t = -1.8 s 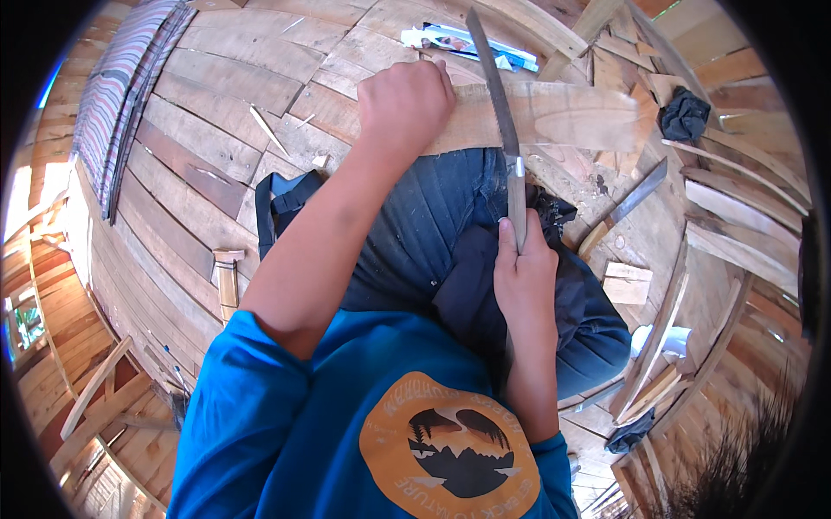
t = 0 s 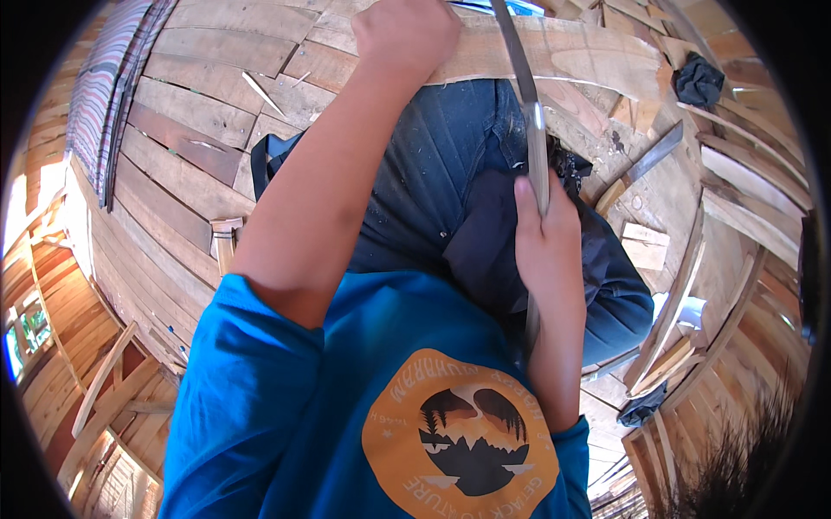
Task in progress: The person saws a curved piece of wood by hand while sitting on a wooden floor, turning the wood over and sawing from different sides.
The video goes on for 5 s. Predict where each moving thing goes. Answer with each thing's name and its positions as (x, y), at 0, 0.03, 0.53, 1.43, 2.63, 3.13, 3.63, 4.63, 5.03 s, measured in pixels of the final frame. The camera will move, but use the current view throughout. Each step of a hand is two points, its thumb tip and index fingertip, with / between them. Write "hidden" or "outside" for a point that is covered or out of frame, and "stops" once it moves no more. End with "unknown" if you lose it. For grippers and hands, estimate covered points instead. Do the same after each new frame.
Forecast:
flat wooden board: (519, 49) (516, 45) (526, 56) (527, 53) (531, 71) (530, 43) (528, 38) (532, 44) (528, 51)
long-handled hand saw: (535, 117) (537, 141) (546, 145) (537, 110) (548, 132) (550, 168) (546, 168) (546, 113) (545, 120)
left hand: outside/(423, 17) outside/(420, 15) (453, 2)/(437, 18) (444, 2)/(429, 15) outside/(435, 14) outside/(437, 11) outside/(430, 15) outside/(434, 6) outside/(433, 11)
right hand: (526, 192)/(527, 195) (527, 204)/(527, 207) (527, 200)/(525, 213) (520, 177)/(517, 191) (532, 192)/(529, 200) (529, 215)/(523, 232) (529, 220)/(527, 238) (532, 179)/(530, 206) (536, 187)/(532, 191)

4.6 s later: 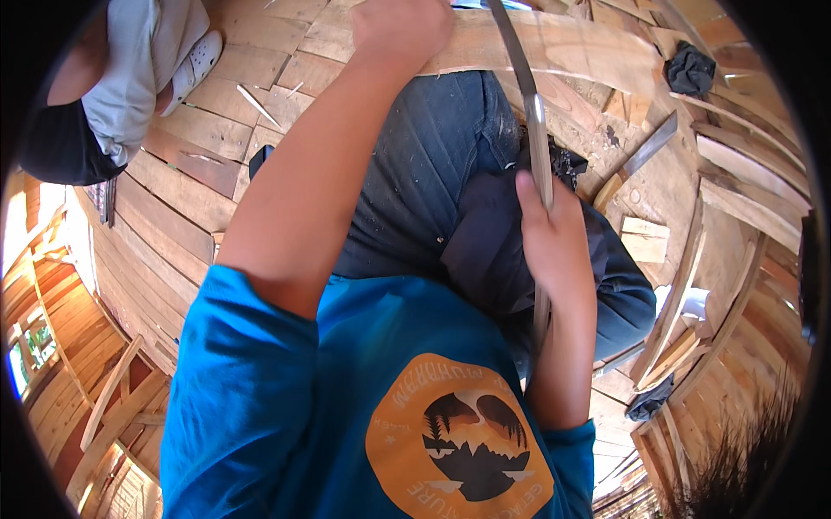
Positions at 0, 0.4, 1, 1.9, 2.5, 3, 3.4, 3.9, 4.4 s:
flat wooden board: (517, 42) (513, 49) (522, 54) (518, 62) (576, 108) (640, 330) (637, 312) (638, 324) (643, 326)
long-handled hand saw: (534, 109) (533, 117) (525, 108) (522, 124) (544, 152) (603, 347) (614, 338) (590, 385) (619, 367)
left hand: outside/(417, 11) outside/(416, 15) outside/(423, 19) outside/(418, 12) (526, 12)/(485, 30) (647, 274)/(616, 263) (649, 261)/(615, 251) (647, 263)/(620, 259) (652, 273)/(625, 268)
right hand: (524, 177)/(523, 203) (528, 184)/(525, 188) (519, 167)/(516, 175) (519, 185)/(514, 199) (531, 224)/(526, 238) (581, 371)/(572, 371) (583, 361)/(575, 369) (570, 393)/(560, 403) (588, 388)/(575, 400)

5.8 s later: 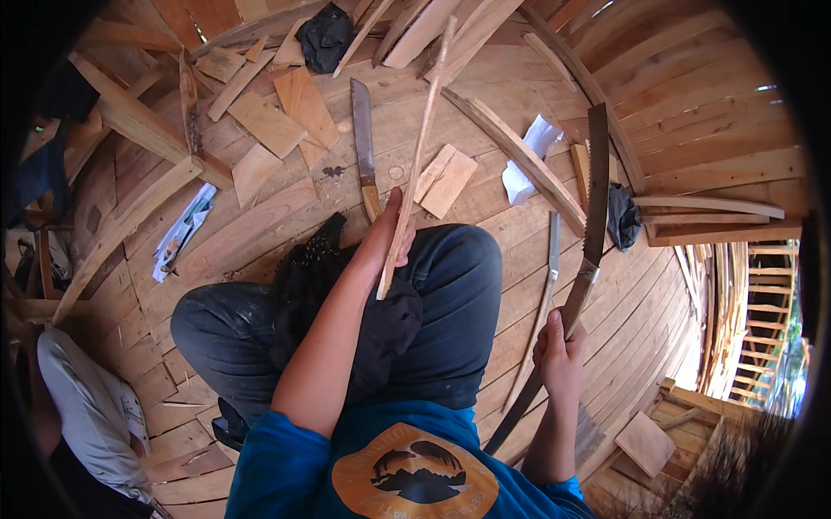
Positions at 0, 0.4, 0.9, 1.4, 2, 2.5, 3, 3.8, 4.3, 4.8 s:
flat wooden board: (418, 156) (386, 185) (424, 271) (427, 261) (425, 269) (428, 277) (430, 276) (431, 248) (440, 241) (446, 239)
long-handled hand saw: (587, 272) (550, 248) (562, 219) (547, 207) (556, 252) (495, 337) (487, 338) (482, 310) (488, 313) (492, 310)
left hand: (400, 198)/(397, 236) (478, 231)/(481, 253) (418, 380)/(422, 363) (436, 296)/(427, 228) (373, 298)/(349, 257) (385, 312)/(357, 274) (389, 308)/(355, 276) (381, 281)/(355, 263) (380, 282)/(362, 266) (380, 285)/(374, 260)
right hand: (549, 308)/(543, 329) (494, 293)/(514, 299) (520, 266)/(547, 261) (519, 246)/(532, 236) (535, 278)/(547, 286) (485, 361)/(480, 361) (481, 363)/(482, 368) (479, 336)/(477, 336) (483, 345)/(490, 356) (486, 339)/(496, 353)

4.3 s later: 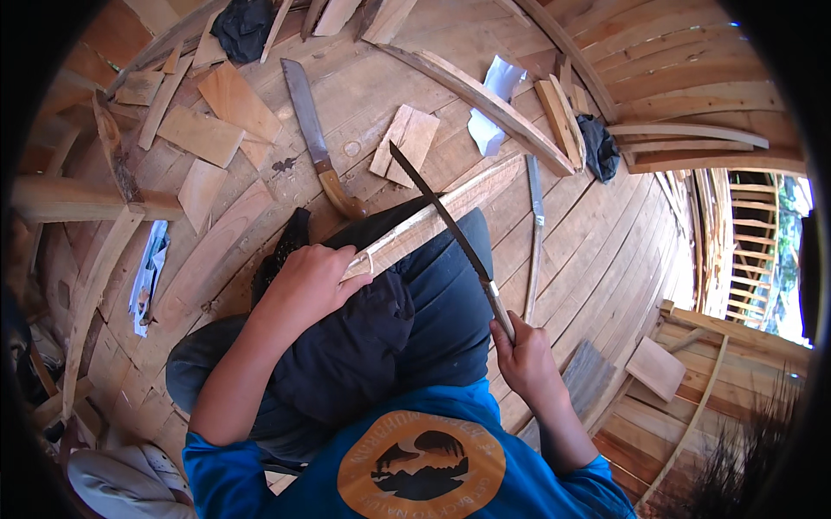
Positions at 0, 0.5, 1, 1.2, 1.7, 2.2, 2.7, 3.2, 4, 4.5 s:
flat wooden board: (426, 223) (431, 219) (421, 211) (418, 217) (398, 226) (408, 243) (416, 241) (413, 244) (422, 259) (416, 255)
long-handled hand saw: (491, 291) (495, 288) (492, 268) (497, 270) (534, 232) (503, 290) (494, 294) (500, 295) (503, 296) (486, 281)
left hand: (370, 282)/(347, 267) (370, 283)/(358, 256) (367, 275)/(352, 250) (371, 277)/(360, 249) (370, 277)/(365, 254) (375, 296)/(365, 265) (391, 289)/(355, 246) (392, 288)/(357, 255) (404, 291)/(366, 265) (436, 312)/(417, 248)
right hand: (492, 326)/(500, 334) (494, 320)/(506, 331) (500, 301)/(514, 311) (498, 303)/(506, 310) (508, 265)/(511, 292) (504, 312)/(495, 305) (492, 317)/(498, 323) (500, 321)/(509, 334) (502, 326)/(510, 339) (482, 310)/(486, 316)

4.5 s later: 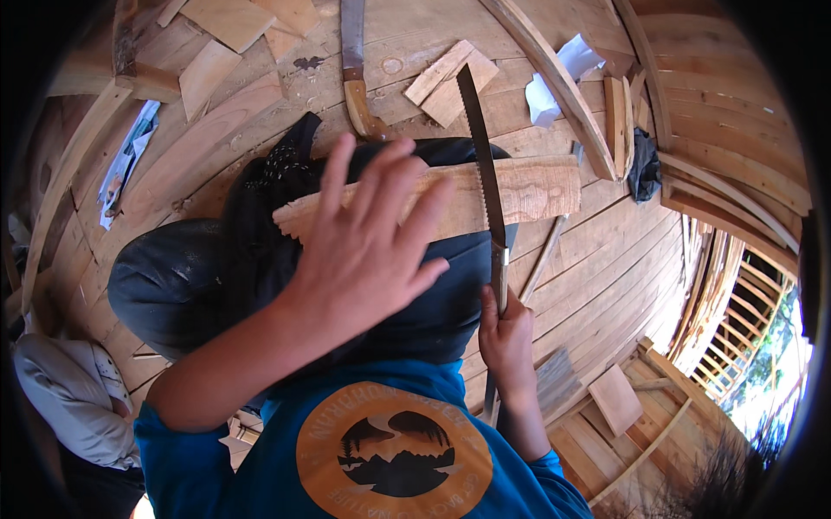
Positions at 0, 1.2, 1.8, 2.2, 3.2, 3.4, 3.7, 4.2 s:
flat wooden board: (435, 201) (436, 199) (435, 198) (430, 196) (454, 185) (453, 179) stops
long-handled hand saw: (500, 257) (508, 266) (518, 279) (505, 253) (523, 267) (532, 257) (535, 273) (532, 273)
left hand: (437, 277)/(439, 193) (462, 233)/(467, 207) (470, 230)/(473, 208) (465, 226)/(467, 203) (418, 225)/(390, 140) (416, 222)/(391, 138) (417, 222)/(392, 138) (417, 221)/(387, 134)
right hand: (486, 289)/(488, 296) (494, 306)/(499, 320) (500, 315)/(502, 331) (489, 291)/(489, 304) (506, 295)/(505, 316) (515, 288)/(513, 309) (514, 307)/(511, 326) (514, 310)/(514, 333)

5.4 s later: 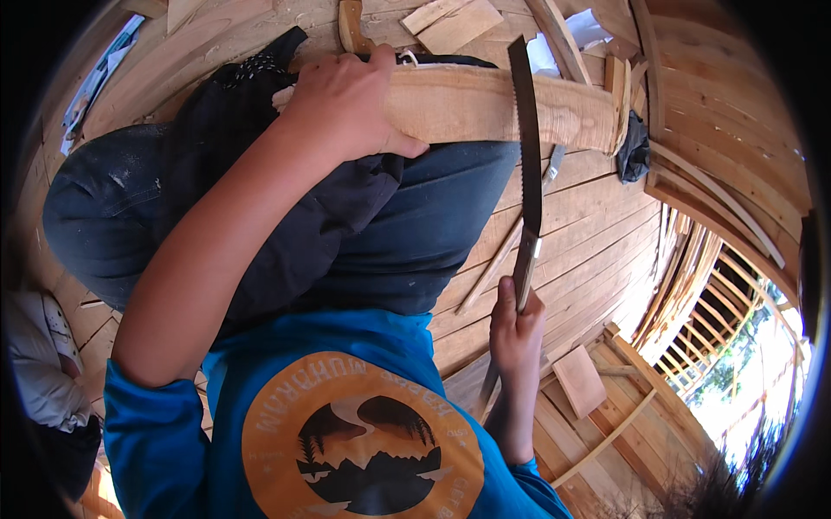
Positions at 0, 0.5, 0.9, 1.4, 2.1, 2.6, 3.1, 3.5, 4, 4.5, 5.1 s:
flat wooden board: (454, 104) (453, 92) (454, 98) (455, 92) (455, 94) (464, 127) (455, 88) (450, 82) (462, 92) (464, 89) (475, 121)
long-handled hand saw: (530, 245) (519, 193) (526, 223) (532, 228) (534, 200) (543, 243) (546, 188) (540, 181) (548, 203) (539, 166) (547, 243)
left hand: (403, 141)/(374, 55) (405, 133)/(366, 58) (399, 139)/(370, 53) (402, 140)/(371, 53) (407, 137)/(367, 63) (407, 158)/(395, 59) (408, 141)/(373, 55) (411, 131)/(370, 56) (409, 134)/(382, 46) (412, 139)/(389, 49) (410, 142)/(405, 48)
right hand: (504, 258)/(497, 293) (502, 231)/(501, 269) (504, 256)/(502, 287) (508, 253)/(507, 284) (503, 235)/(505, 273) (517, 264)/(511, 299) (519, 229)/(517, 270) (514, 226)/(516, 266) (551, 221)/(522, 269) (542, 199)/(516, 243) (553, 256)/(520, 293)

